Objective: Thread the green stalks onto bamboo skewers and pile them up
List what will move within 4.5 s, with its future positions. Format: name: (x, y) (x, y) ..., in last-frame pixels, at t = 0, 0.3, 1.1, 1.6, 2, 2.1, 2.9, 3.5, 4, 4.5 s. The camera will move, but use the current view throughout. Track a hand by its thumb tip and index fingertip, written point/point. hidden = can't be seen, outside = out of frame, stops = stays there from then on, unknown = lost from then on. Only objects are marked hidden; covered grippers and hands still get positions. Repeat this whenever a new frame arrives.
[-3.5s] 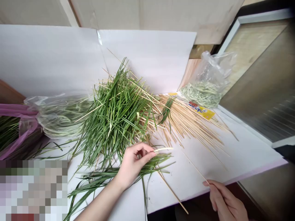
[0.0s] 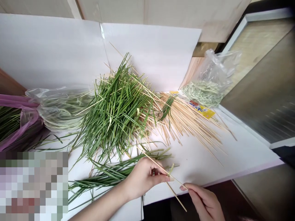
bamboo skewer: (165, 171) (174, 159) (177, 160) (170, 163) stops
green chive stalk: (136, 187) (150, 172) (154, 173) (148, 176) (148, 176) (148, 177) (148, 177) (148, 177) (148, 178) (148, 186)
green chive stalk: hidden hidden (127, 160) (132, 163) (133, 166) (133, 166) (133, 166) (131, 164) (134, 176) (143, 182)
left hand: (173, 180)/(169, 182) (157, 152)/(160, 151) (146, 138)/(146, 137) (144, 136)/(142, 142) (144, 139)/(142, 142) (144, 139)/(141, 142) (144, 139)/(141, 143) (146, 139)/(143, 146) (163, 158)/(159, 164) (166, 162)/(167, 163)
right hand: (189, 188)/(182, 189) (197, 185)/(189, 186) (198, 185)/(194, 197) (195, 187)/(193, 198) (195, 186)/(194, 199) (195, 187)/(194, 200) (194, 187)/(193, 199) (195, 187)/(194, 200) (193, 186)/(192, 199) (192, 187)/(191, 199)

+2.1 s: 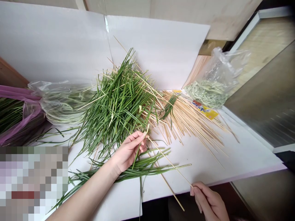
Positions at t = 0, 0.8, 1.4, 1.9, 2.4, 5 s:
green chive stalk: (147, 174) (147, 174) (148, 174) (148, 175) (147, 183) hidden
green chive stalk: (134, 163) (133, 163) (131, 161) (134, 172) (143, 178) hidden
left hand: (146, 136)/(143, 140) (146, 137)/(143, 140) (148, 137)/(144, 143) (164, 157)/(159, 162) (167, 160)/(167, 162) (148, 136)/(145, 143)

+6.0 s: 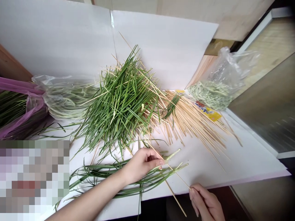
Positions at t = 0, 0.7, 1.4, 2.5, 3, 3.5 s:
green chive stalk: (141, 176) (148, 172) (148, 173) (148, 174) (147, 178) (146, 182)
green chive stalk: hidden (130, 166) (131, 159) (130, 160) (129, 159) (142, 177)
left hand: (168, 163)/(163, 169) (158, 153)/(159, 150) (149, 135)/(150, 137) (150, 136)/(148, 140) (156, 143)/(152, 146) (169, 165)/(168, 167)

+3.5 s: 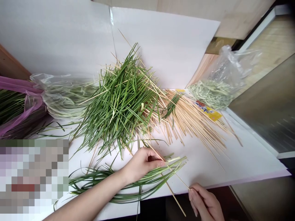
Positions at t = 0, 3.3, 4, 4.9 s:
bamboo skewer: (169, 167) (170, 167) (182, 169) (179, 168)
green chive stalk: (150, 192) (151, 190) (165, 190) (162, 191)
green chive stalk: (141, 177) (145, 182) (163, 177) (157, 177)
green chive stalk: hidden (142, 176) (163, 171) (160, 170)
left hand: (169, 165)/(167, 166) (169, 164)/(166, 168) (168, 166)/(166, 167) (153, 171)/(159, 169)
right hand: (191, 189)/(193, 207) (192, 190)/(195, 207) (204, 192)/(204, 210) (199, 192)/(200, 207)

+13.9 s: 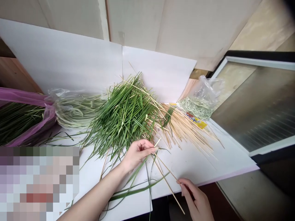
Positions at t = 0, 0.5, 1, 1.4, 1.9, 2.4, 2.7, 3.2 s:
green chive stalk: (134, 175) (129, 180) (127, 181) (126, 182) stops
left hand: (158, 149)/(154, 149) (159, 150)/(158, 151) (159, 149)/(157, 151) (159, 150)/(159, 151) (160, 152)/(160, 154) (159, 150)/(158, 150) stops

